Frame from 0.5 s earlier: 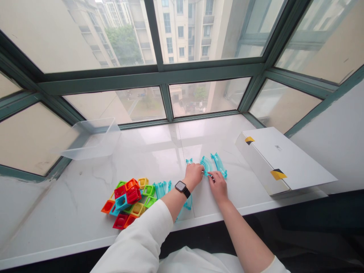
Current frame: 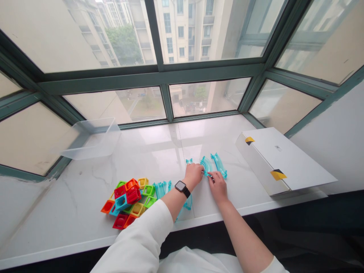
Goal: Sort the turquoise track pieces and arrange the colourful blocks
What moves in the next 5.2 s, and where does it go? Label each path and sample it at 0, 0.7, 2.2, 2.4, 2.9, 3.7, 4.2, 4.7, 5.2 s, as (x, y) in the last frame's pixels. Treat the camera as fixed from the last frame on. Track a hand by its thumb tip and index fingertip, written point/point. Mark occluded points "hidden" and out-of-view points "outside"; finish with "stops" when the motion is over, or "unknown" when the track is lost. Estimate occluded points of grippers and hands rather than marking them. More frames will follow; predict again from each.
curved turquoise track piece: hidden (188, 200) (189, 197) (185, 198) (176, 188) (179, 206) (179, 207) (175, 197) (194, 179)
left hand: (202, 172)/(203, 173) (200, 172)/(201, 171) (182, 210)/(180, 201) (177, 211)/(182, 204) (172, 203)/(170, 209) (179, 215)/(174, 227) (179, 212)/(178, 220) (170, 205)/(173, 213) (192, 193)/(194, 191)
right hand: (210, 176)/(207, 174) (209, 177)/(207, 172) (194, 195)/(192, 188) (189, 196)/(188, 188) (175, 198)/(177, 196) (181, 192)/(184, 204) (179, 202)/(180, 205) (177, 221)/(173, 210) (201, 198)/(197, 195)

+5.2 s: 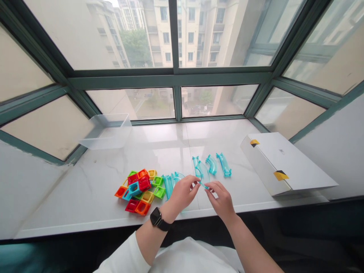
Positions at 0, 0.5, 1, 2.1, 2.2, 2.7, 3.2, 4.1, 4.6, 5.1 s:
curved turquoise track piece: (201, 172) (214, 162) stops
left hand: (199, 185)/(201, 183) (209, 170)/(211, 169) (208, 167)/(210, 168) (208, 168)/(209, 168) (208, 168)/(209, 168) (206, 167)/(208, 165) (174, 179)/(175, 181) (183, 207)/(186, 197) (184, 207)/(185, 199) (183, 194)/(184, 189)
right hand: (208, 189)/(204, 186) (218, 174)/(214, 173) (217, 171)/(214, 169) (217, 172)/(213, 169) (217, 172)/(213, 169) (217, 173)/(214, 168) (214, 185)/(210, 180) (191, 194)/(185, 188) (193, 191)/(190, 187) (192, 197)/(186, 195)

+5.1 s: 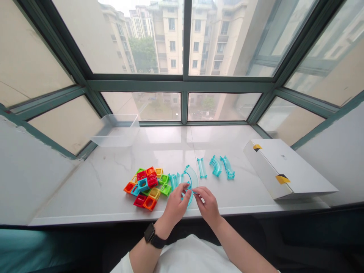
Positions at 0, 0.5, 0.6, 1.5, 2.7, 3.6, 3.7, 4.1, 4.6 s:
curved turquoise track piece: (192, 176) (191, 178) (193, 180) (197, 196) (197, 177) (217, 161) stops
left hand: (190, 190)/(190, 187) (186, 191)/(189, 194) (189, 194)/(191, 196) (193, 203)/(193, 204) (198, 190)/(199, 187) (215, 168)/(216, 167) stops
right hand: (197, 194)/(192, 191) (194, 200)/(193, 187) (197, 195)/(199, 181) (202, 184)/(199, 194) (206, 191)/(201, 190) (224, 172)/(219, 169) stops

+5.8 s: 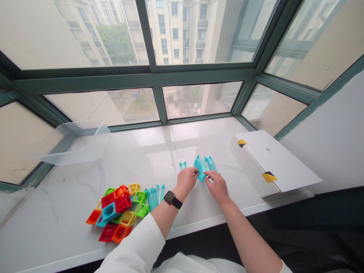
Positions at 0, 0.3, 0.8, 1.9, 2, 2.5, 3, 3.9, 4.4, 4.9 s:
straight turquoise track piece: (162, 193) (162, 193) (162, 193) (162, 193) (163, 197) (162, 197) (161, 191) (161, 192) (169, 194) (174, 191)
left hand: (197, 174)/(199, 173) (197, 174)/(199, 173) (182, 177)/(182, 181) (152, 221)/(157, 212) (152, 221)/(157, 210) (158, 222)/(157, 209) (155, 217)/(155, 209) (157, 209)/(162, 214) (164, 213)/(167, 213) (170, 206)/(174, 210)
right hand: (207, 177)/(202, 174) (207, 177)/(202, 174) (208, 183)/(207, 173) (165, 220)/(160, 217) (165, 219)/(160, 217) (166, 216)/(163, 210) (162, 216)/(159, 215) (165, 227)/(157, 229) (162, 212)/(160, 192) (170, 224)/(167, 205)

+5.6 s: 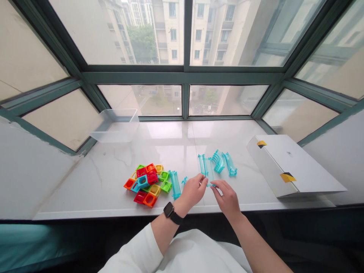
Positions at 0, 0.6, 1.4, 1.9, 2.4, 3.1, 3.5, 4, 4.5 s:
straight turquoise track piece: (208, 171) (204, 162) stops
left hand: (207, 179)/(207, 183) (204, 174)/(203, 173) (201, 172)/(200, 174) (201, 172)/(200, 174) (201, 172)/(200, 174) (200, 173)/(199, 172) (175, 174)/(177, 175) (177, 195)/(175, 193) (169, 190)/(169, 192)
right hand: (213, 186)/(210, 183) (210, 174)/(206, 170) (209, 173)/(205, 168) (209, 173)/(204, 169) (209, 174)/(205, 168) (209, 175)/(204, 168) (207, 186)/(203, 178) (188, 199)/(185, 190) (190, 203)/(186, 191)

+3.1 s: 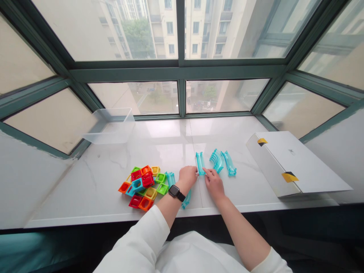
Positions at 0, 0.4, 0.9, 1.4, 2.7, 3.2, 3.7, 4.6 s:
straight turquoise track piece: (171, 179) (171, 179) (171, 187) (170, 185) (188, 189) (191, 193) (191, 180) (202, 160)
left hand: (198, 174)/(197, 173) (171, 177)/(174, 177) (174, 198)/(172, 196) (166, 193)/(166, 195) (185, 205)/(184, 209) (184, 204)/(183, 209) (188, 190)/(189, 196) (201, 172)/(200, 173)
right hand: (207, 175)/(202, 168) (205, 187)/(201, 179) (185, 202)/(182, 192) (188, 206)/(183, 194) (188, 192)/(188, 205) (203, 178)/(198, 195) (193, 200)/(190, 197) (207, 172)/(202, 166)

